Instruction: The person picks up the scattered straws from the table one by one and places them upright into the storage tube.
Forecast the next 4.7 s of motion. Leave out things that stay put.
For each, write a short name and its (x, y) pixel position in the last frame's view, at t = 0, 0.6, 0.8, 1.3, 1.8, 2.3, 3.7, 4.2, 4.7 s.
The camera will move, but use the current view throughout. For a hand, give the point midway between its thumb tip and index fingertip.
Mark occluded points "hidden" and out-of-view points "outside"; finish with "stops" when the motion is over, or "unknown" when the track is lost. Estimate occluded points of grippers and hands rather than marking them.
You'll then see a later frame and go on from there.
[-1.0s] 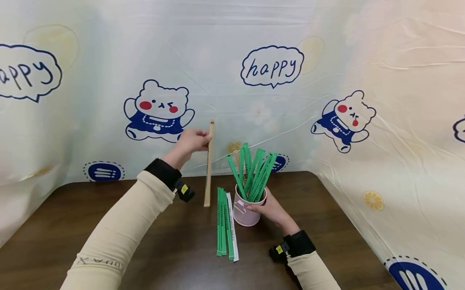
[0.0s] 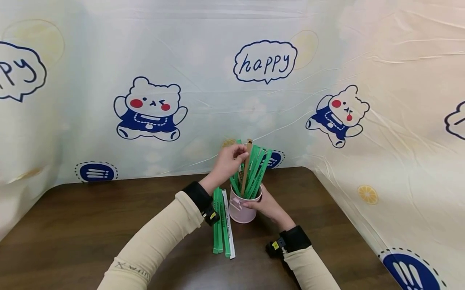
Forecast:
green paper-wrapped straw: (216, 226) (216, 226) (216, 226) (216, 226) (216, 226) (216, 226) (207, 216) (198, 216) (193, 178)
left hand: (242, 152) (241, 160) (240, 164) (241, 167) (231, 164) (203, 168) (203, 198) (197, 193) (189, 149)

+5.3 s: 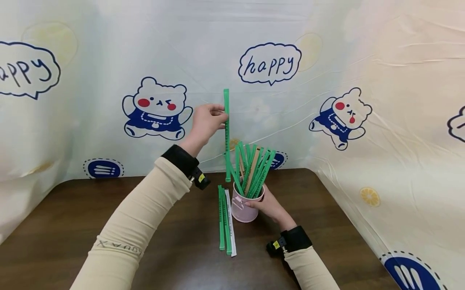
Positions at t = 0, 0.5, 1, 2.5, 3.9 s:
green paper-wrapped straw: (227, 135) (236, 151) (230, 163) hidden hidden
green paper-wrapped straw: (221, 217) (221, 217) (221, 217) (221, 217) (208, 216)
left hand: (219, 112) (238, 133) (241, 154) (206, 192) (209, 197)

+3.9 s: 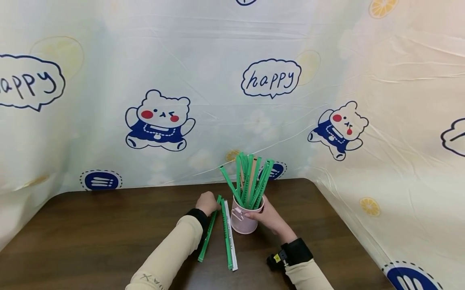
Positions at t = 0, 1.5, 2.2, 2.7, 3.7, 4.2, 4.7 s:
green paper-wrapped straw: (210, 229) (206, 171) (237, 148) (244, 171) (242, 180) hidden hidden
left hand: (210, 209) (199, 149) (227, 130) (236, 158) (229, 159) (206, 154) (212, 199)

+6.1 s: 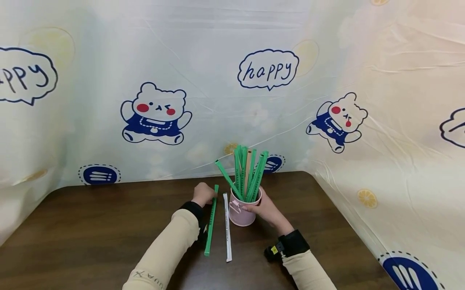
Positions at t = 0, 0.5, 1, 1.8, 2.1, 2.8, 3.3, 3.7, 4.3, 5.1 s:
green paper-wrapped straw: (211, 221) (203, 185) (227, 138) (246, 175) (243, 178) hidden hidden hidden hidden hidden
white paper-wrapped straw: (227, 227) (227, 227) (227, 227) (227, 227) (227, 227) (227, 227) (227, 227) (227, 227) (220, 226) (199, 180)
left hand: (207, 196) (198, 159) (219, 112) (248, 162) (247, 168) (233, 156) (215, 189) (217, 205) (217, 203) (195, 156)

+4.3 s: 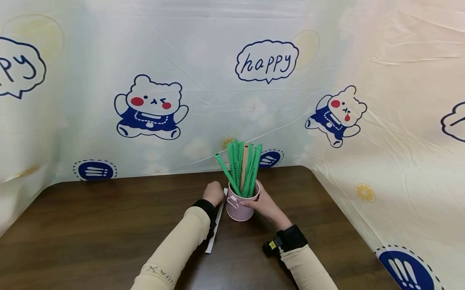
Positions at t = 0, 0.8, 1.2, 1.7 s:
white paper-wrapped straw: (217, 221) (196, 175) (214, 139) hidden
left hand: (215, 198) (191, 151) (207, 114) unknown

